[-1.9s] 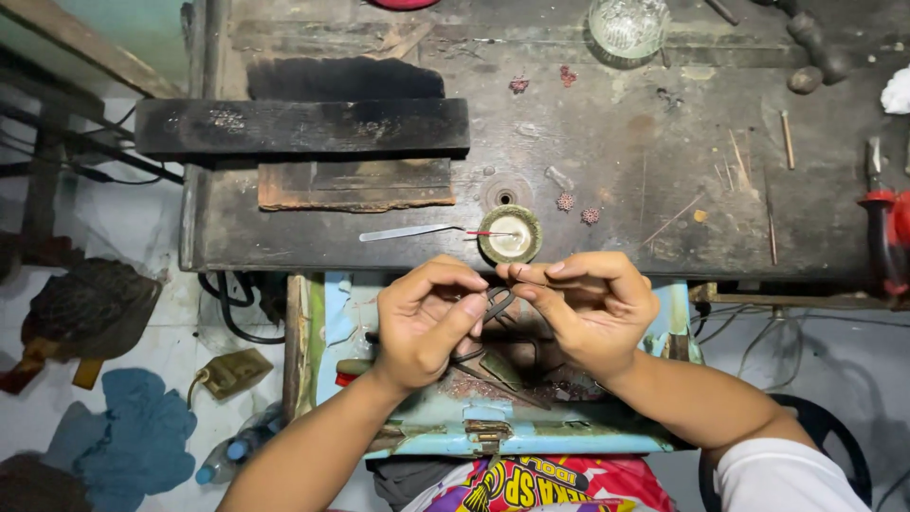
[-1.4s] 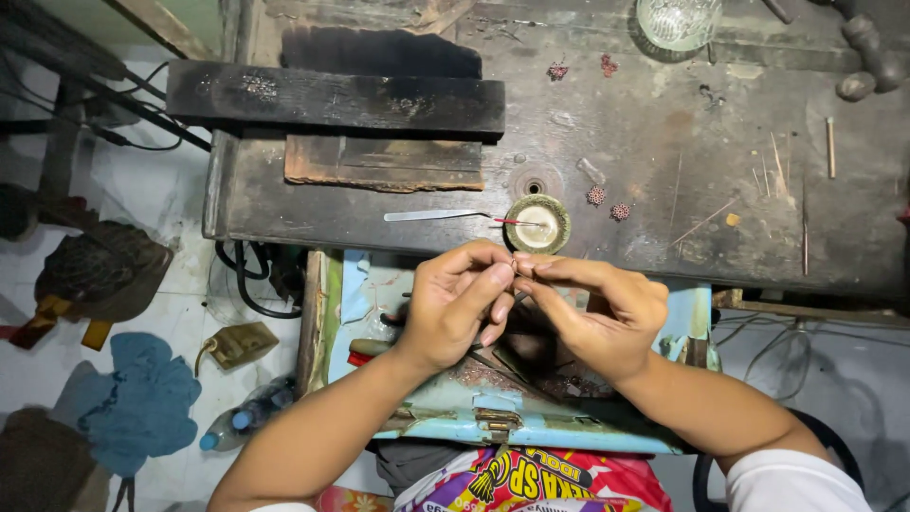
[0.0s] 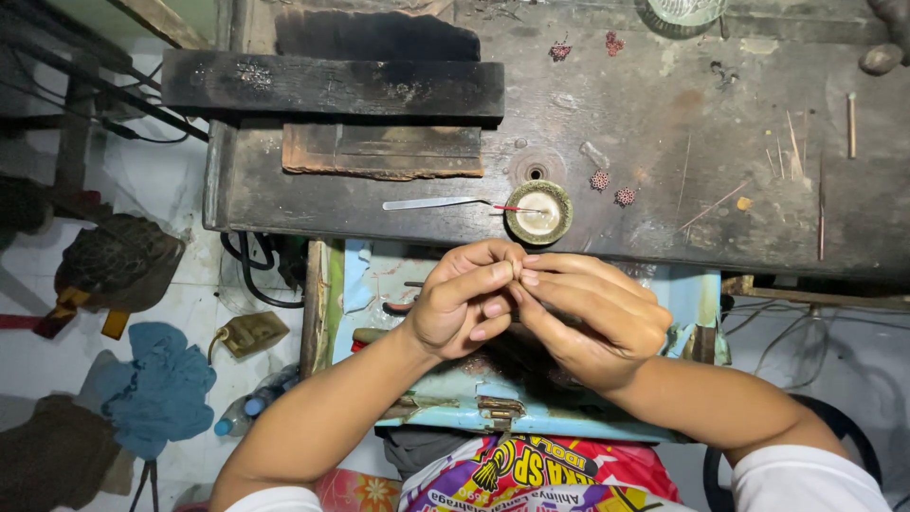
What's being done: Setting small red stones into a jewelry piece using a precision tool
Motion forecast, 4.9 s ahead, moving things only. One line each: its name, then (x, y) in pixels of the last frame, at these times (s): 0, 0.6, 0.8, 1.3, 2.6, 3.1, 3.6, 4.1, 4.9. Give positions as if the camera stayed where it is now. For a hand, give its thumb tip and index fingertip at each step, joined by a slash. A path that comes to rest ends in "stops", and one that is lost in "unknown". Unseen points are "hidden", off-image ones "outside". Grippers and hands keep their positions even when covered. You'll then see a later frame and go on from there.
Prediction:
red beaded jewelry cluster: (600, 181) (600, 181) (600, 181) (600, 181) (600, 181) (600, 181) (600, 181) (557, 214) (551, 235)
thin bent wire piece: hidden hidden hidden hidden hidden hidden (510, 249) (550, 243) (547, 253)
left hand: (506, 267)/(520, 269) (504, 263)/(515, 268) (504, 265)/(516, 270) (504, 268)/(517, 270) (505, 271)/(519, 271) (502, 262)/(515, 267) (493, 238)/(496, 246) (534, 231)/(538, 241) (524, 238)/(531, 249)
right hand: (510, 286)/(524, 292) (505, 282)/(526, 283) (505, 281)/(525, 282) (505, 284)/(523, 291) (516, 278)/(523, 281) (513, 281)/(534, 254) (601, 200)/(610, 167) (546, 253)/(569, 206) (550, 237)/(554, 223)

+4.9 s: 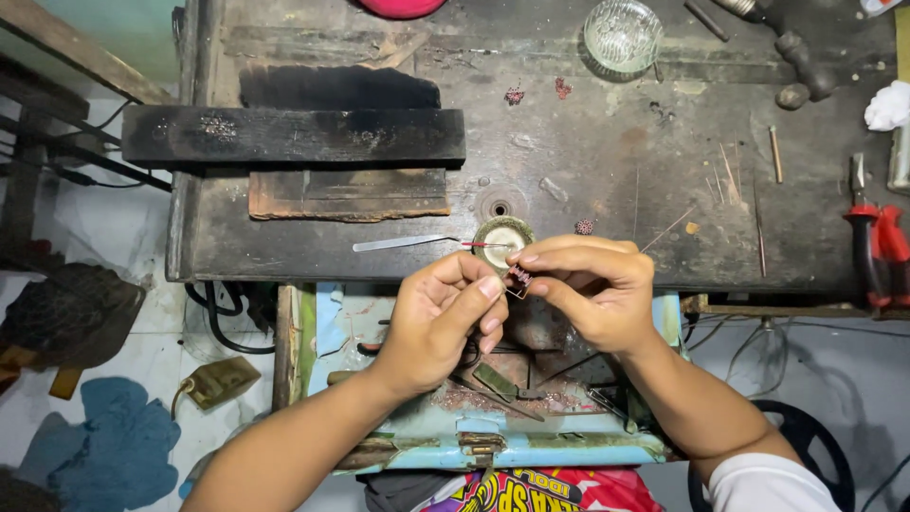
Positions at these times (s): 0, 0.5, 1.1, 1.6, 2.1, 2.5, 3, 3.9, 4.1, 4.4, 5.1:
red beaded jewelry cluster: (519, 277) (519, 281) (517, 287) (518, 299) (524, 307) (520, 312) (515, 311) (523, 313) (522, 314) (513, 298) (521, 280)
left hand: (494, 282)/(502, 290) (495, 279)/(502, 292) (495, 282)/(502, 292) (502, 292)/(506, 297) (512, 309)/(510, 307) (510, 310)/(510, 310) (506, 307)/(506, 307) (512, 313)/(510, 310) (511, 308)/(510, 312) (506, 306)/(508, 295) (517, 291)/(510, 276)
right hand: (518, 280)/(520, 266) (518, 283)/(521, 269) (520, 287)/(522, 277) (526, 305)/(526, 292) (537, 322)/(539, 319) (537, 315)/(536, 328) (537, 314)/(533, 321) (541, 309)/(537, 326) (540, 310)/(536, 327) (538, 301)/(529, 297) (508, 299)/(531, 265)

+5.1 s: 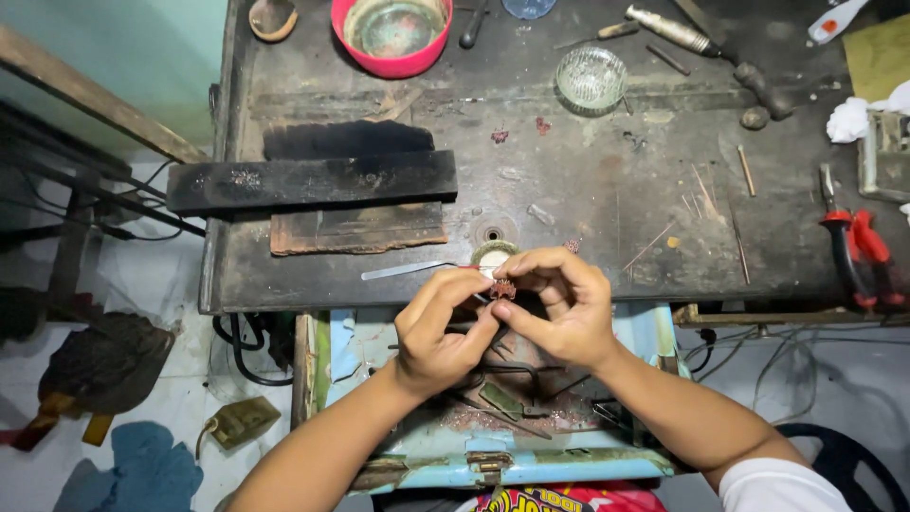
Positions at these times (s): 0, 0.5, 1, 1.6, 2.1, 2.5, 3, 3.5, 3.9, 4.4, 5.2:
left hand: (498, 298)/(490, 284) (491, 293)/(486, 287) (493, 297)/(487, 286) (492, 299)/(487, 290) (492, 299)/(487, 290) (493, 298)/(484, 285) (480, 301)/(490, 286) (478, 286)/(479, 278) (475, 285)/(478, 277) (483, 293)/(485, 281) (488, 306)/(486, 296)
right hand: (494, 308)/(513, 276) (492, 309)/(508, 285) (495, 313)/(511, 288) (497, 316)/(513, 291) (497, 315)/(513, 290) (500, 315)/(515, 288) (498, 309)/(515, 276) (505, 294)/(512, 281) (505, 299)/(512, 284) (497, 318)/(516, 266) (493, 329)/(517, 293)

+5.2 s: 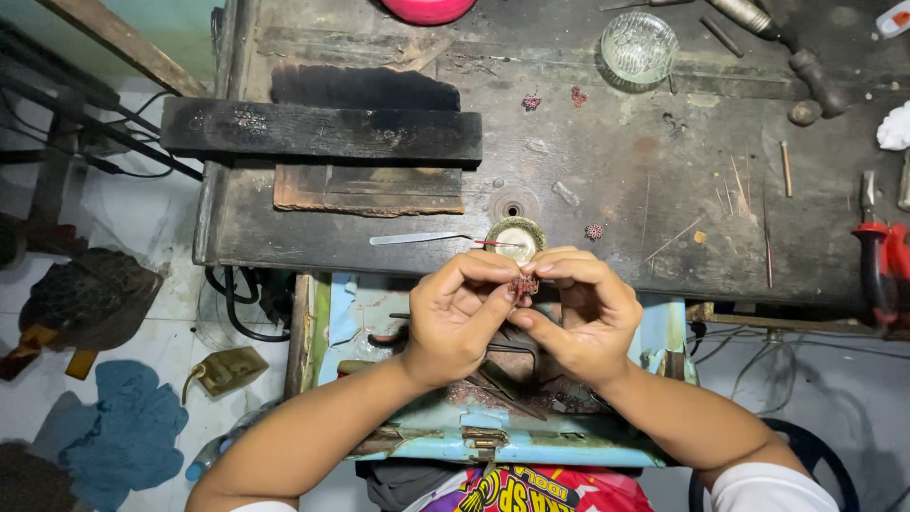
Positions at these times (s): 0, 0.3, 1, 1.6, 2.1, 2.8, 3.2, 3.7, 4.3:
red beaded jewelry cluster: (523, 286) (526, 286) (524, 282) (614, 219) (613, 198) (590, 204) (575, 203) (570, 203) (567, 210)
left hand: (511, 286)/(509, 276) (511, 286)/(510, 276) (511, 283)/(507, 274) (504, 263)/(491, 226) (519, 279)/(507, 220) (512, 272)/(496, 215) (495, 269)/(481, 233) (469, 257)/(473, 259) (470, 258)/(469, 256)
right hand: (514, 312)/(543, 276) (514, 309)/(542, 277) (518, 302)/(545, 270) (610, 235)/(653, 216) (614, 216)/(651, 198) (592, 222)/(631, 197) (578, 220)/(611, 195) (573, 220)/(602, 191) (574, 224)/(604, 191)

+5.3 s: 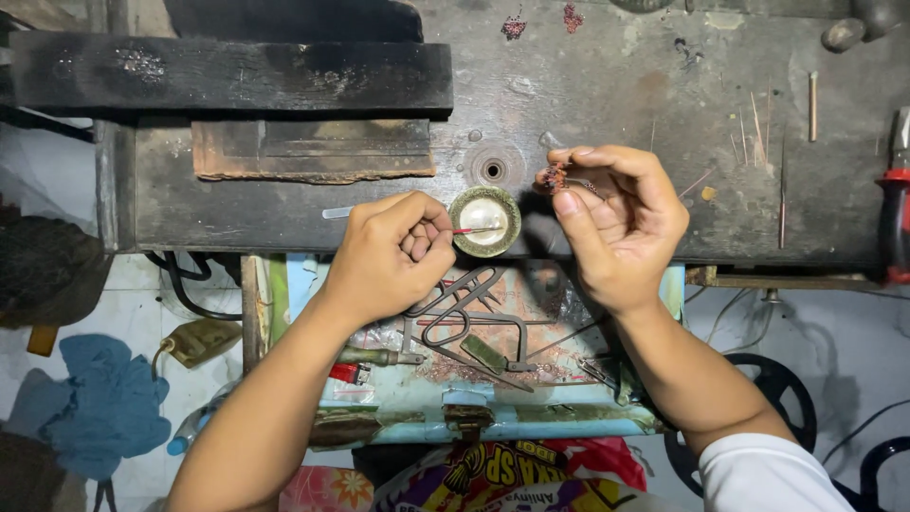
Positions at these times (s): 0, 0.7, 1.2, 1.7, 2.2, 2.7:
red beaded jewelry cluster: (556, 176) (526, 218) (525, 227) stops
left hand: (444, 235)/(444, 235) (423, 239)/(424, 246) (430, 245)/(429, 250) stops
right hand: (565, 193)/(589, 160) (544, 226)/(550, 191) (542, 232)/(543, 201) stops

